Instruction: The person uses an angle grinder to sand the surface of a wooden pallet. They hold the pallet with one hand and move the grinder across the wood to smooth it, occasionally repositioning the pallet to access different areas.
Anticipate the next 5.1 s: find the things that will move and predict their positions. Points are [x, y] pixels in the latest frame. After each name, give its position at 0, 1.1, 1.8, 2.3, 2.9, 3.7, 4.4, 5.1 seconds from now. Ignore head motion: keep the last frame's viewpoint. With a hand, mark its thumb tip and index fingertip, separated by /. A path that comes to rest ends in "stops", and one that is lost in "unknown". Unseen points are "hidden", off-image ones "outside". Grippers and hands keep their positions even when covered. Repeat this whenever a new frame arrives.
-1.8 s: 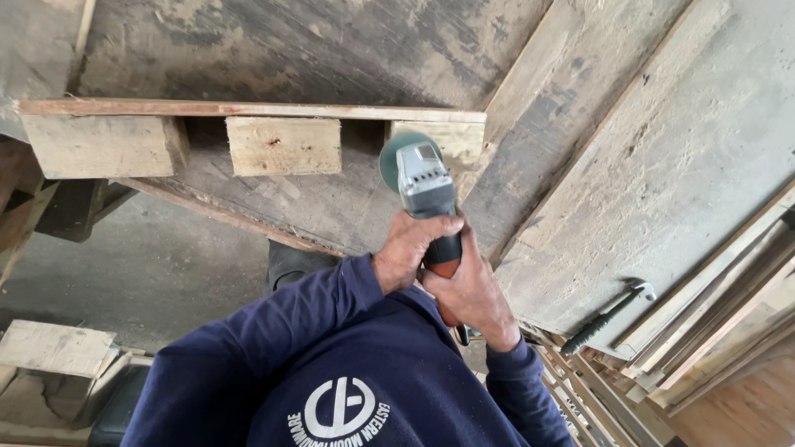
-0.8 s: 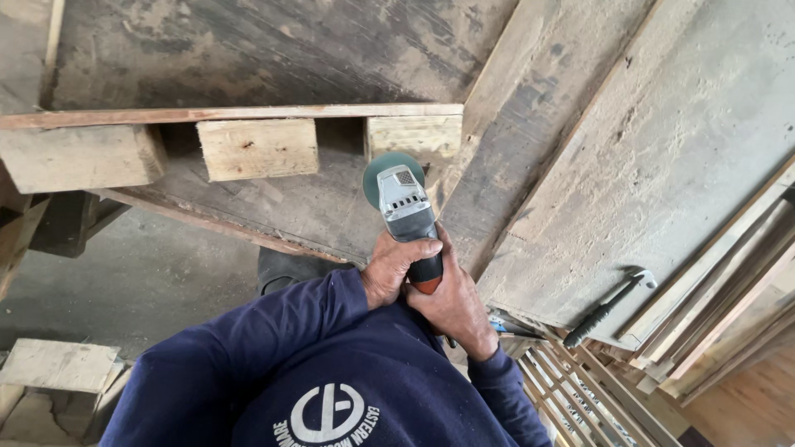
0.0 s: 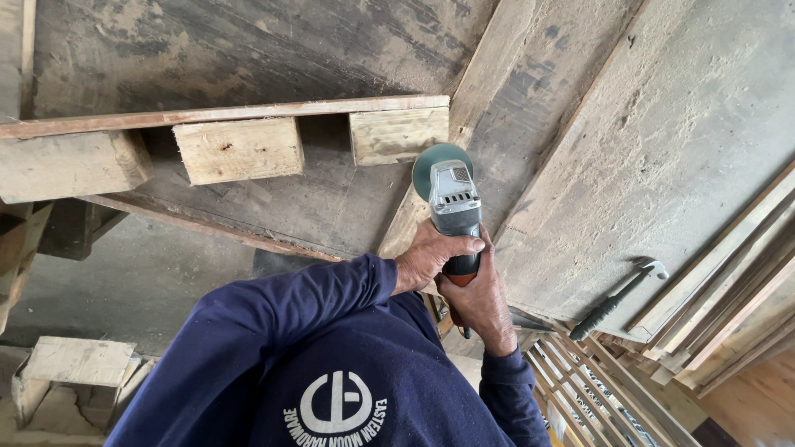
angle grinder with green sanding disc: [455, 212] [433, 210] [422, 200] [462, 195] [409, 194] [396, 167] [387, 205] [425, 211]
left hand: [478, 246]/[479, 233] [456, 238]/[457, 225] [446, 228]/[447, 213] [487, 228]/[488, 217] [431, 220]/[435, 205] [421, 196]/[427, 182] [414, 231]/[420, 212] [447, 241]/[451, 226]
right hand: [439, 277]/[482, 222] [423, 275]/[467, 216] [416, 263]/[459, 206] [447, 265]/[493, 208] [407, 263]/[447, 198] [401, 241]/[435, 170] [397, 277]/[424, 204] [404, 278]/[445, 225]

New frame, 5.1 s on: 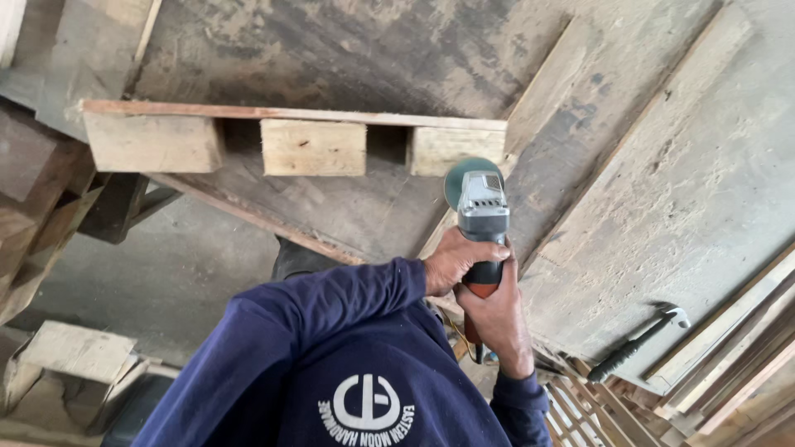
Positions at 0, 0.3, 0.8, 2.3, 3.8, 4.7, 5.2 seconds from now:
angle grinder with green sanding disc: [482, 220] [390, 194] [268, 158] [321, 211] [351, 181] [331, 178] [290, 206]
left hand: [503, 250]/[503, 237] [412, 226]/[417, 213] [285, 183]/[306, 174] [343, 241]/[353, 232] [371, 209]/[380, 208] [346, 209]/[361, 204] [306, 231]/[320, 221]
right hand: [457, 281]/[499, 235] [376, 267]/[420, 201] [277, 240]/[312, 162] [302, 287]/[352, 221] [333, 261]/[381, 210] [314, 257]/[369, 195] [284, 278]/[333, 213]

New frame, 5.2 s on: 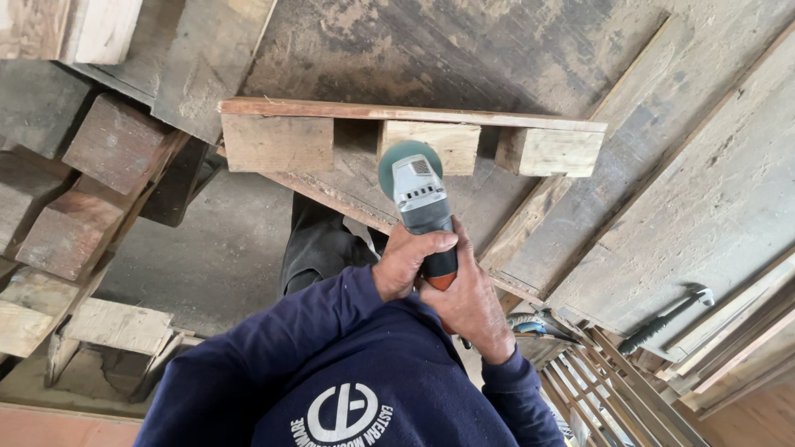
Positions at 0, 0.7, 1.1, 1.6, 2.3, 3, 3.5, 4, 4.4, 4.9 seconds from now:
angle grinder with green sanding disc: [424, 210] [417, 223] [414, 217] [423, 213] [430, 226] [478, 227] [451, 229] [455, 231] [491, 217] [492, 200]
left hand: [448, 237]/[450, 224] [445, 245]/[450, 234] [442, 241]/[445, 228] [449, 250]/[451, 235] [452, 252]/[452, 238] [501, 258]/[498, 242] [476, 261]/[473, 243] [478, 261]/[476, 246] [516, 249]/[514, 241] [518, 236]/[516, 231]
right hand: [422, 278]/[460, 216] [416, 292]/[449, 221] [415, 291]/[443, 225] [423, 292]/[460, 227] [423, 292]/[464, 229] [465, 290]/[504, 235] [443, 293]/[482, 235] [441, 292]/[484, 238] [481, 289]/[511, 241] [482, 279]/[509, 235]

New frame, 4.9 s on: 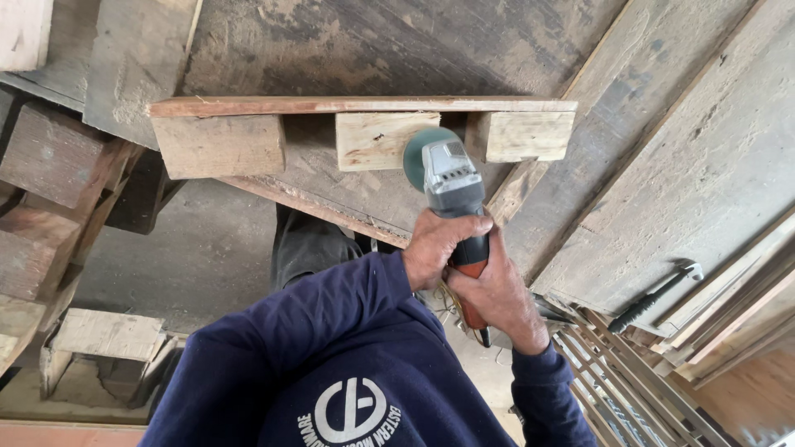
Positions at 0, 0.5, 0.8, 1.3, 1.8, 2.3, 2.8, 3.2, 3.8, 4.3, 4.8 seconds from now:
angle grinder with green sanding disc: [455, 192] [453, 208] [455, 195] [430, 209] [441, 194] [444, 212] [405, 211] [428, 215] [153, 175] [243, 177] [328, 170]
left hand: [482, 229]/[482, 224] [482, 236]/[483, 227] [482, 227]/[482, 220] [460, 234]/[461, 223] [461, 236]/[460, 232] [467, 245]/[466, 240] [433, 240]/[437, 226] [449, 254]/[456, 240] [185, 206]/[212, 189] [268, 211]/[288, 192] [352, 205]/[367, 191]
right hand: [448, 275]/[477, 227] [447, 289]/[477, 230] [443, 274]/[476, 224] [420, 285]/[446, 232] [417, 272]/[451, 234] [423, 285]/[454, 249] [414, 285]/[444, 214] [410, 288]/[457, 233] [181, 268]/[202, 176] [252, 267]/[289, 182] [319, 255]/[366, 178]

